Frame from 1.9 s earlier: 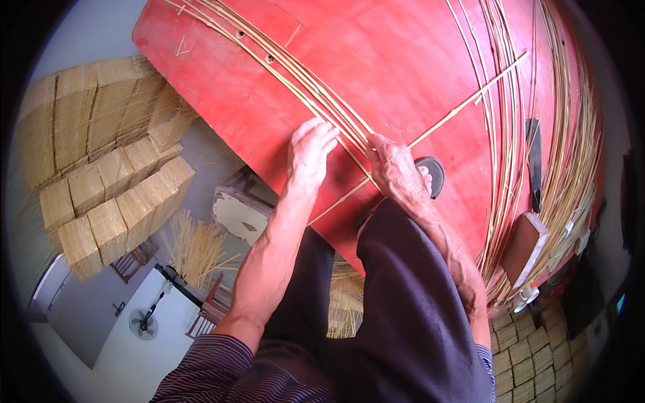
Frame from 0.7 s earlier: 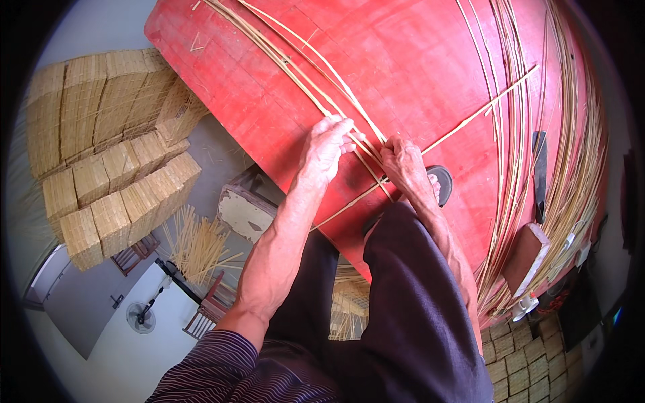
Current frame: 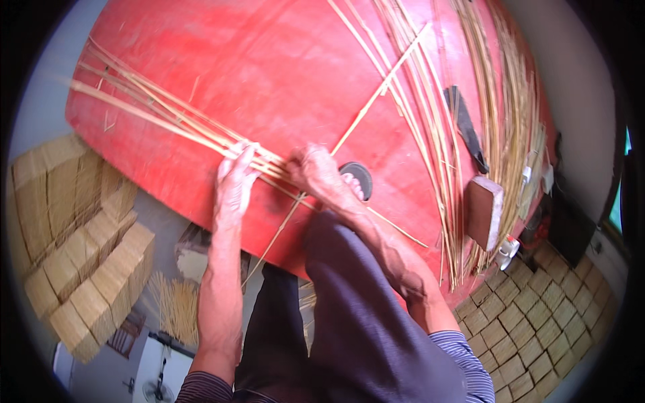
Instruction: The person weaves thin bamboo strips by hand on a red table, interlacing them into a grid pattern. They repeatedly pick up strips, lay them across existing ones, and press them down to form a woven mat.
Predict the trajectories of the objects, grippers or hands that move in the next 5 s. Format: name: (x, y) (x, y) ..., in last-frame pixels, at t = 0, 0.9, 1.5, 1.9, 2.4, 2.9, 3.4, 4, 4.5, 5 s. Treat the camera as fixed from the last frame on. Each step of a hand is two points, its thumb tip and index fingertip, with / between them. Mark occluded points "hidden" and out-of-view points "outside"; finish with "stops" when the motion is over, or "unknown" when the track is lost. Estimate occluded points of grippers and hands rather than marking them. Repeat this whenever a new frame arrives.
bunch of long bamboo strips: (234, 146) (221, 149) (224, 151) (226, 146) (226, 147) (226, 148) (227, 148) (224, 148) (211, 149) (215, 160)
thin bamboo strip: hidden hidden hidden hidden hidden hidden hidden (386, 89) (501, 89) (297, 129)
thin bamboo strip: (405, 116) (394, 108) (423, 130) (395, 119) (385, 130) (399, 136) (423, 118) (406, 109) stops
left hand: (249, 151)/(251, 141) (206, 144)/(208, 122) (205, 148)/(208, 125) (207, 146)/(213, 124) (205, 146)/(212, 127) (205, 148)/(213, 127) (203, 148)/(209, 127) (201, 146)/(210, 128) (164, 151)/(196, 128) (189, 146)/(208, 120)
right hand: (295, 165)/(297, 167) (421, 145)/(425, 145) (427, 143)/(427, 143) (416, 147)/(419, 146) (406, 147)/(414, 146) (431, 189)/(436, 193) (446, 196)/(446, 198) (463, 155)/(462, 159) (498, 89)/(493, 90) (296, 131)/(290, 129)

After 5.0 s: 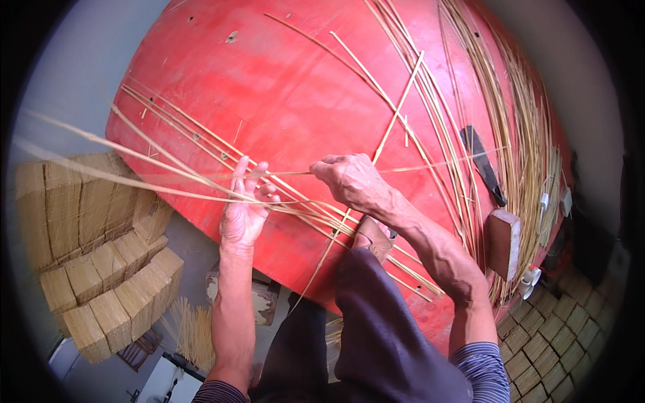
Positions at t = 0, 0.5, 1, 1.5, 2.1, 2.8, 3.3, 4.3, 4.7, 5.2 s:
bunch of long bamboo strips: (257, 196) (265, 174) (265, 174) (265, 174) (265, 174) (265, 174) (265, 174) (267, 191) (267, 194) (264, 195)
thin bamboo strip: (328, 171) (323, 163) (334, 163) (336, 162) (335, 204) (337, 203) (336, 205) stops
left hand: (232, 182)/(248, 160) (249, 230)/(256, 222) (263, 243)/(273, 239) (276, 240)/(278, 237) (307, 248)/(304, 237) (318, 254)/(315, 243) (316, 246)/(312, 231) (281, 205)/(280, 200) (275, 199)/(277, 207) (280, 196)/(279, 187)
right hand: (327, 174)/(322, 171) (340, 142)/(344, 135) (349, 142)/(350, 136) (349, 144)/(348, 140) (362, 171)/(368, 170) (369, 195)/(372, 191) (359, 184)/(357, 176) (317, 196)/(317, 193) (316, 196)/(310, 199) (309, 200)/(304, 198)

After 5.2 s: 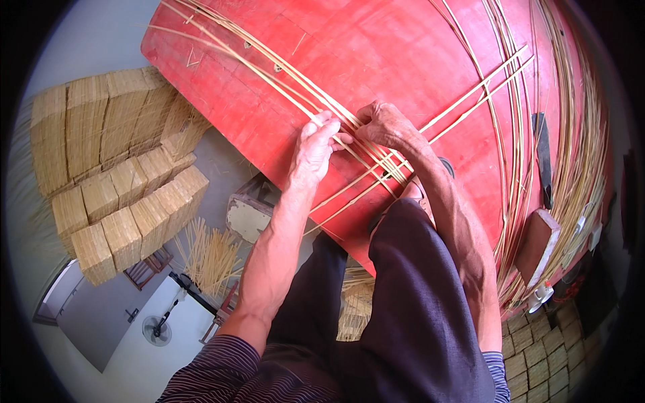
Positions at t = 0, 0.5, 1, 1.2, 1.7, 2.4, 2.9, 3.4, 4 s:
bunch of long bamboo strips: (324, 111) (331, 110) (325, 104) (334, 109) (332, 106) (333, 112) (326, 111) (319, 103) (309, 107)
thin bamboo strip: (496, 136) (496, 136) (496, 136) (496, 136) (491, 131) (547, 147) (537, 161) (420, 114) (420, 114)
thin brownish bamboo strip: (511, 93) (511, 93) (511, 93) (511, 93) (511, 93) (511, 93) (511, 93) (493, 99) (576, 136)
left hand: (335, 122)/(334, 113) (339, 119)/(341, 112) (331, 110)/(327, 103) (331, 112)/(330, 106) (300, 93)/(318, 82) (262, 85)/(304, 73) (260, 87)/(301, 77) (261, 86)/(303, 76) (274, 85)/(303, 76)
right hand: (367, 133)/(361, 130) (366, 128)/(362, 124) (359, 119)/(360, 116) (403, 116)/(404, 108) (500, 183)/(503, 182) (551, 140)/(547, 144) (535, 153)/(530, 156) (509, 179)/(510, 182) (566, 134)/(559, 137)

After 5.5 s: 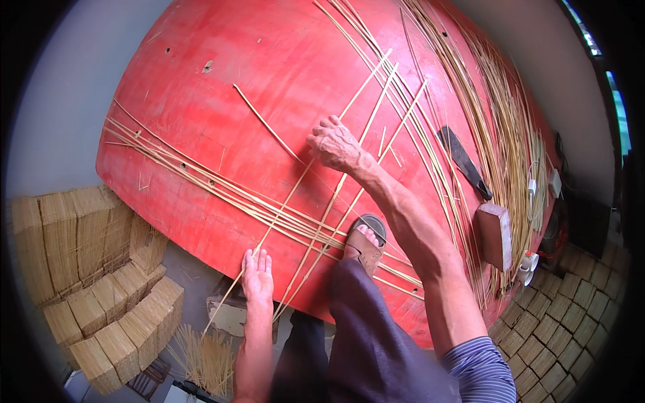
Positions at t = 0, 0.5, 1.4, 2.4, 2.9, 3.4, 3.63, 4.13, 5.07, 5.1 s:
bunch of long bamboo strips: (237, 196) (237, 196) (237, 196) (237, 196) (237, 196) (237, 196) (237, 196) (237, 196) (273, 212) (273, 210)
thin bamboo strip: (338, 189) (338, 189) (338, 189) (338, 189) (312, 230) (312, 221) stops
thin bamboo strip: (324, 183) (324, 183) (324, 183) (324, 183) (324, 183) (336, 213) (349, 208) (403, 177) (396, 213) (396, 213)
thin brownish bamboo strip: (301, 178) (305, 176) (282, 215) (298, 225) stops
left hand: (245, 254)/(248, 247) (242, 262)/(248, 257) (271, 247)/(268, 238) (293, 256)/(288, 246) (303, 261)/(300, 255) (301, 260)/(297, 252) (299, 255)/(295, 247) (291, 252)/(287, 243) (296, 227)/(293, 227) (296, 227)/(293, 226)
right hand: (317, 149)/(318, 147) (315, 152)/(318, 148) (312, 177)/(314, 175) (328, 185)/(328, 182) (335, 203)/(340, 200) (350, 205)/(358, 197) (363, 195)/(366, 194) (429, 153)/(435, 147) (395, 254)/(396, 260) (395, 254)/(397, 259)

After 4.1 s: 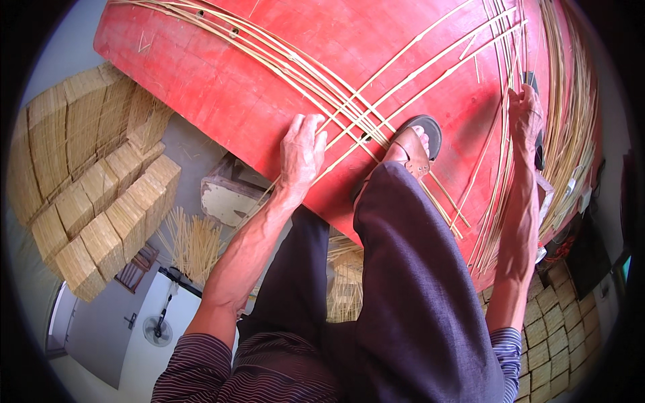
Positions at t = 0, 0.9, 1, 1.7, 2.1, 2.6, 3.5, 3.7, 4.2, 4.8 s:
bunch of long bamboo strips: (299, 74) (321, 76) (321, 74) (294, 50) (288, 55) (293, 55) (297, 44) (299, 48) (321, 61) (321, 61)
thin bamboo strip: (503, 99) (487, 183) stops
long bamboo strip: hidden hidden hidden hidden hidden hidden (280, 53) (280, 53) (299, 81) (284, 97)
left hand: (331, 130)/(329, 118) (346, 103)/(341, 101) (346, 102)/(342, 100) (340, 89)/(347, 99) (311, 90)/(312, 86) (316, 75)/(315, 73) (312, 60)/(319, 54) (313, 75)/(322, 64) (311, 103)/(322, 99) (297, 114)/(307, 111)
right hand: (519, 93)/(528, 92) (441, 179)/(439, 185) (442, 178)/(440, 185) (434, 164)/(435, 169) (431, 149)/(431, 151) (425, 159)/(427, 163) (419, 152)/(421, 159) (416, 159)/(418, 164) (381, 168)/(381, 168) (368, 178)/(367, 174)

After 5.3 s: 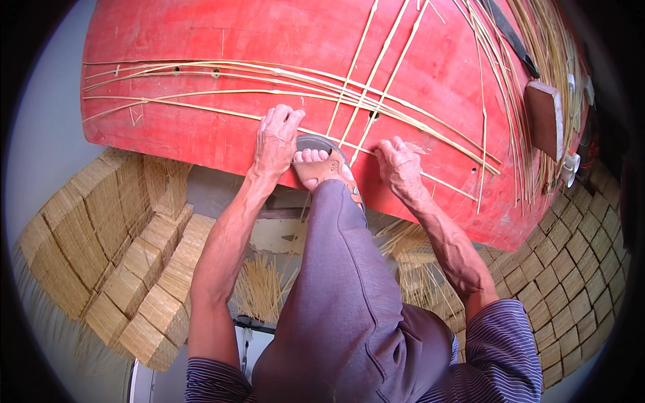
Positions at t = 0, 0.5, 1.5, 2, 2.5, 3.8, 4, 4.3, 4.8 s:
long bamboo strip: (287, 93) (295, 93) (296, 108) (295, 108) stops
left hand: (296, 125)/(303, 115) (340, 115)/(349, 101) (339, 124)/(345, 117) (336, 127)/(342, 121) (324, 126)/(325, 118) (295, 128)/(297, 120) (305, 115)/(310, 103) (325, 98)/(330, 88) (319, 108)/(325, 101)
right hand: (383, 151)/(384, 148) (415, 137)/(416, 122) (391, 143)/(392, 131) (385, 151)/(388, 146) (381, 157)/(386, 150) (381, 153)/(387, 153) (393, 143)/(396, 135) (403, 127)/(405, 121) (398, 134)/(401, 135)

